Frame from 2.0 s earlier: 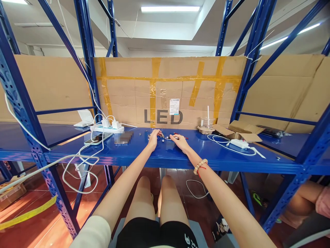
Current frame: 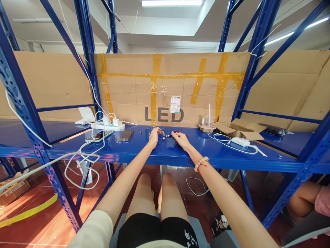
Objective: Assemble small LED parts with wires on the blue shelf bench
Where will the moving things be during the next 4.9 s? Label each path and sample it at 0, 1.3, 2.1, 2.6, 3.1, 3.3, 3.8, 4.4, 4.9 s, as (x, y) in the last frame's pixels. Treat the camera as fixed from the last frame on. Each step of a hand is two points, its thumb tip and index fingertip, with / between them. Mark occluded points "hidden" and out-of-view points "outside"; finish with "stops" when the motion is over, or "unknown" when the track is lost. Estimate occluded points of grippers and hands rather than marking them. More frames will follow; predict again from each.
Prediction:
left hand: (158, 127)/(161, 131) (158, 127)/(162, 131) (157, 127)/(161, 131) (150, 130)/(155, 130) (152, 130)/(156, 131) (152, 131)/(157, 132) (152, 131)/(157, 132) (152, 131)/(156, 132) (155, 135)/(158, 131)
right hand: (171, 132)/(171, 138) (170, 133)/(169, 136) (182, 128)/(177, 131) (183, 135)/(180, 133) (180, 134)/(180, 136) (182, 135)/(182, 136) (167, 134)/(164, 134) (163, 135)/(161, 133) (168, 135)/(166, 133)

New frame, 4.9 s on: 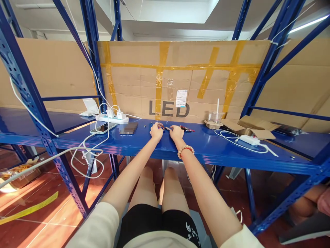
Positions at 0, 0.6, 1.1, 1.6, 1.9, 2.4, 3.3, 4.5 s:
left hand: (160, 129)/(162, 125) (159, 129)/(161, 127) (150, 124)/(151, 121) (157, 128)/(157, 126) (156, 129)/(155, 130) (162, 123)/(162, 123) (171, 136)/(171, 135) (167, 124)/(165, 125)
right hand: (172, 129)/(170, 128) (170, 129)/(169, 128) (176, 122)/(174, 120) (169, 125)/(167, 123) (164, 127)/(163, 126) (166, 125)/(165, 125) (172, 122)/(170, 123) (167, 126)/(166, 125)

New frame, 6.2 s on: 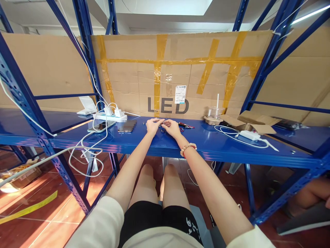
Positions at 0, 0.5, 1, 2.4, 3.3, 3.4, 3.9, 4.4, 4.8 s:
left hand: (164, 119)/(162, 119) (166, 122)/(164, 122) (152, 122)/(152, 119) (158, 128)/(158, 127) (161, 122)/(161, 121) (161, 122)/(162, 120) (164, 123)/(165, 122) (154, 125)/(155, 124) (149, 125)/(150, 122)
right hand: (162, 125)/(163, 124) (164, 125)/(163, 123) (171, 120)/(171, 119) (168, 120)/(168, 120) (164, 126)/(164, 124) (164, 126)/(164, 124) (164, 124)/(165, 123) (170, 121)/(169, 119) (160, 130)/(165, 127)

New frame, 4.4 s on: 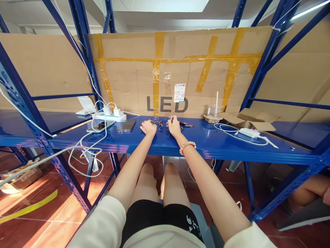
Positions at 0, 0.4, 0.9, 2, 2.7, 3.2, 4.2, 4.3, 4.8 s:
left hand: (153, 124)/(155, 123) (148, 124)/(150, 121) (157, 125)/(159, 122) (161, 121)/(160, 121) (158, 124)/(159, 122) (167, 120)/(165, 116) (170, 120)/(170, 118) (171, 120)/(170, 118) (144, 109)/(145, 108)
right hand: (169, 120)/(168, 118) (159, 129)/(164, 125) (164, 128)/(165, 125) (164, 128)/(165, 125) (165, 127)/(165, 125) (167, 126)/(167, 124) (166, 123)/(165, 121) (166, 122)/(164, 120) (165, 125)/(163, 123)

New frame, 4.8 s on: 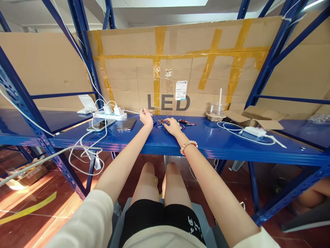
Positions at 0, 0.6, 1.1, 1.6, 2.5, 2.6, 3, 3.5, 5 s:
left hand: (144, 108)/(146, 107) (158, 118)/(161, 117) (160, 119)/(162, 120) (162, 120)/(164, 124) (161, 121)/(163, 122) (162, 121)/(163, 122) (163, 121)/(164, 122) (162, 122)/(164, 123) (165, 124)/(164, 122)
right hand: (166, 124)/(163, 122) (158, 128)/(156, 124) (165, 125)/(161, 123) (165, 125)/(164, 124) (166, 119)/(164, 119) (166, 119)/(164, 119) (163, 119)/(163, 119) (163, 123)/(163, 120) (162, 120)/(161, 125)

